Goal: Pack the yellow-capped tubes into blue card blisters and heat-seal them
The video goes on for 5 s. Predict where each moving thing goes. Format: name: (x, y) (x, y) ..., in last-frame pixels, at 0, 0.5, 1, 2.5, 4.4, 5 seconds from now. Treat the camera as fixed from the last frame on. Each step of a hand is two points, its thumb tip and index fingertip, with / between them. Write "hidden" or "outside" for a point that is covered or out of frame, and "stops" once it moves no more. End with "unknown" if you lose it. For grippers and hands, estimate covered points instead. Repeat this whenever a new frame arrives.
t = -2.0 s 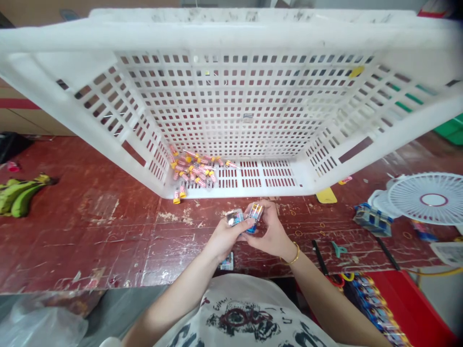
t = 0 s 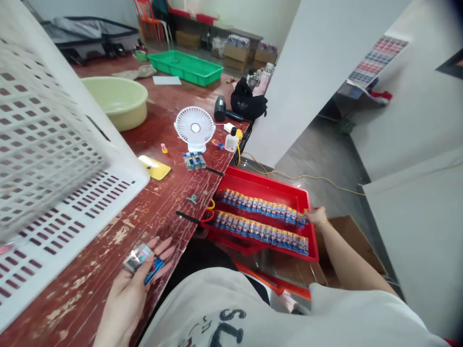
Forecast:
stack of blue printed sleeves: (143, 263) (134, 267) outside outside (126, 263) (109, 281)
yellow-capped pink tube: (258, 210) (298, 219) hidden hidden hidden hidden
yellow-capped pink tube: hidden hidden outside outside hidden (300, 221)
left hand: (158, 251)/(155, 237) (151, 257)/(151, 245) outside/(38, 346) outside/(35, 313) (144, 254)/(138, 248) (127, 268)/(126, 257)

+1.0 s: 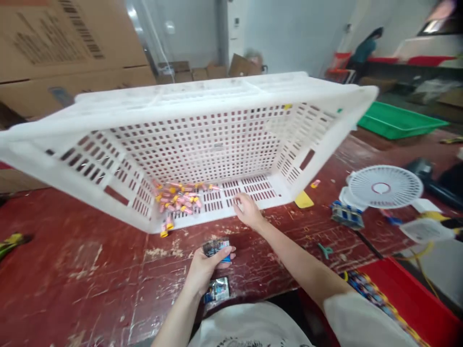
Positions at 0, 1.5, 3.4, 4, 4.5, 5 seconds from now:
stack of blue printed sleeves: (218, 251) (220, 240) (284, 252) (271, 252) (254, 245) (216, 243)
yellow-capped pink tube: (211, 187) (231, 237) hidden outside outside hidden
left hand: (231, 248)/(230, 248) (235, 233)/(238, 232) (298, 259)/(288, 247) (287, 258)/(277, 245) (270, 249)/(262, 239) (227, 238)/(229, 240)
right hand: (235, 205)/(232, 200) (230, 256)/(233, 232) unknown

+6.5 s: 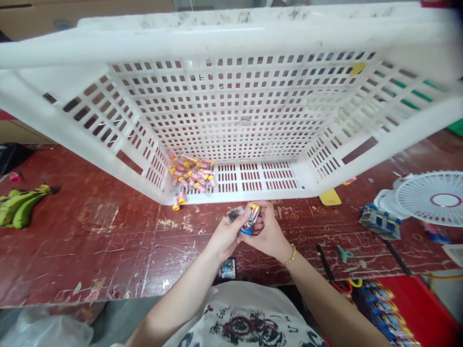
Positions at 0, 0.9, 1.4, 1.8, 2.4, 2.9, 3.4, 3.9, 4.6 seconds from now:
stack of blue printed sleeves: (237, 217) (259, 230) (259, 229) (236, 230) (211, 229) (222, 227) (235, 220) (236, 221) (274, 240)
yellow-capped pink tube: (252, 216) (419, 278) (405, 311) hidden hidden hidden hidden hidden hidden
yellow-capped pink tube: hidden hidden hidden hidden (229, 200) (233, 219) (249, 221) (251, 223) (405, 319)
left hand: (253, 212)/(256, 214) (273, 229)/(271, 222) (274, 231)/(268, 225) (245, 229)/(246, 227) (226, 230)/(222, 224) (236, 218)/(239, 217) (253, 226)/(252, 222) (254, 225)/(253, 221) (286, 236)/(283, 230)
right hand: (241, 236)/(252, 209) (423, 273)/(421, 279) (415, 296)/(417, 303) (289, 224)/(289, 220) (230, 201)/(231, 189) (233, 231)/(234, 212) (241, 241)/(250, 214) (245, 242)/(251, 218) (418, 310)/(422, 320)

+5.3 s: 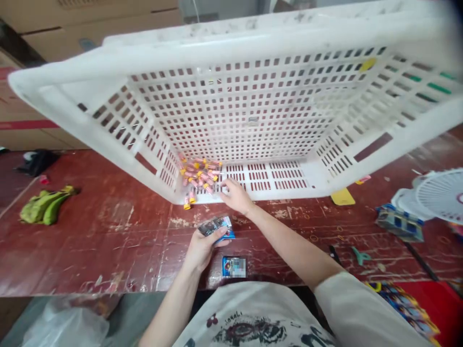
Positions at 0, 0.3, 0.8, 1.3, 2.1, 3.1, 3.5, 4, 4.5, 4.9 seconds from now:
stack of blue printed sleeves: (218, 228) (218, 227) (229, 224) (237, 228) (249, 226) (276, 232) (281, 236) (225, 228) (219, 230) (245, 228)
yellow-capped pink tube: hidden (219, 193) (245, 195) (253, 206) (265, 226) (372, 259) (445, 346) hidden hidden hidden
yellow-capped pink tube: hidden hidden hidden hidden hidden hidden hidden hidden (241, 195) (278, 211)
left hand: (228, 229)/(225, 224) (227, 225)/(227, 220) (238, 222)/(240, 220) (253, 233)/(246, 230) (267, 228)/(268, 229) (293, 234)/(292, 232) (293, 237)/(291, 230) (238, 228)/(238, 226) (227, 225)/(231, 228) (261, 234)/(255, 230)
right hand: (223, 195)/(221, 189) (222, 198)/(217, 191) (247, 200)/(246, 185) (255, 214)/(258, 198) (257, 245)/(266, 219) (393, 262)/(392, 262) outside (260, 212)/(258, 210) (240, 198)/(237, 192) (278, 220)/(285, 206)

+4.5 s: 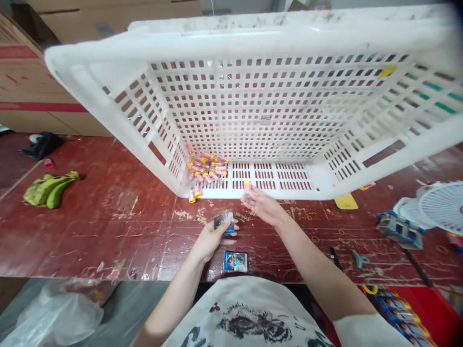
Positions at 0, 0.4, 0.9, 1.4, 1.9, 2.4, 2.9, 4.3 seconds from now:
stack of blue printed sleeves: (225, 224) (252, 223) (253, 226) (262, 219) (265, 218) (279, 227) (289, 228) (242, 216)
yellow-capped pink tube: (247, 191) (288, 208) (278, 209) (274, 223) (282, 224) (321, 235) outside hidden
left hand: (235, 219)/(237, 222) (267, 229)/(261, 226) (273, 232)/(264, 230) (280, 217)/(280, 221) (285, 223)/(283, 224) (292, 224)/(290, 227) (305, 237)/(295, 230) (257, 219)/(253, 215)
right hand: (247, 194)/(243, 188) (287, 216)/(295, 203) (279, 215)/(284, 203) (264, 248)/(274, 215) (269, 240)/(282, 216) (344, 233)/(339, 233) outside (280, 192)/(283, 183)

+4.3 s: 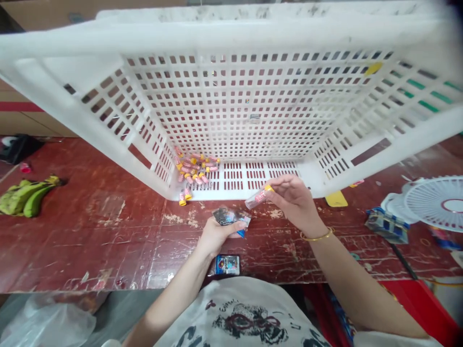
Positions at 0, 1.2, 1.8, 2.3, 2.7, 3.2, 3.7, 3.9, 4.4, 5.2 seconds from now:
stack of blue printed sleeves: (231, 221) (245, 227) (247, 221) (252, 223) (253, 223) (278, 243) (279, 232) (277, 237) (221, 223) (230, 221)
yellow-capped pink tube: (259, 196) (262, 208) (259, 221) (269, 221) (269, 221) (433, 288) outside hidden hidden hidden
left hand: (246, 223)/(243, 219) (258, 221)/(258, 223) (261, 209)/(266, 215) (269, 223)/(270, 225) (272, 224)/(272, 224) (295, 244)/(290, 238) (290, 237)/(288, 239) (291, 240)/(287, 238) (233, 220)/(234, 219) (244, 222)/(240, 218)
right hand: (268, 196)/(271, 186) (269, 201)/(268, 201) (258, 233)/(258, 212) (256, 239)/(266, 211) (259, 242)/(269, 214) (442, 288)/(438, 291) outside unknown

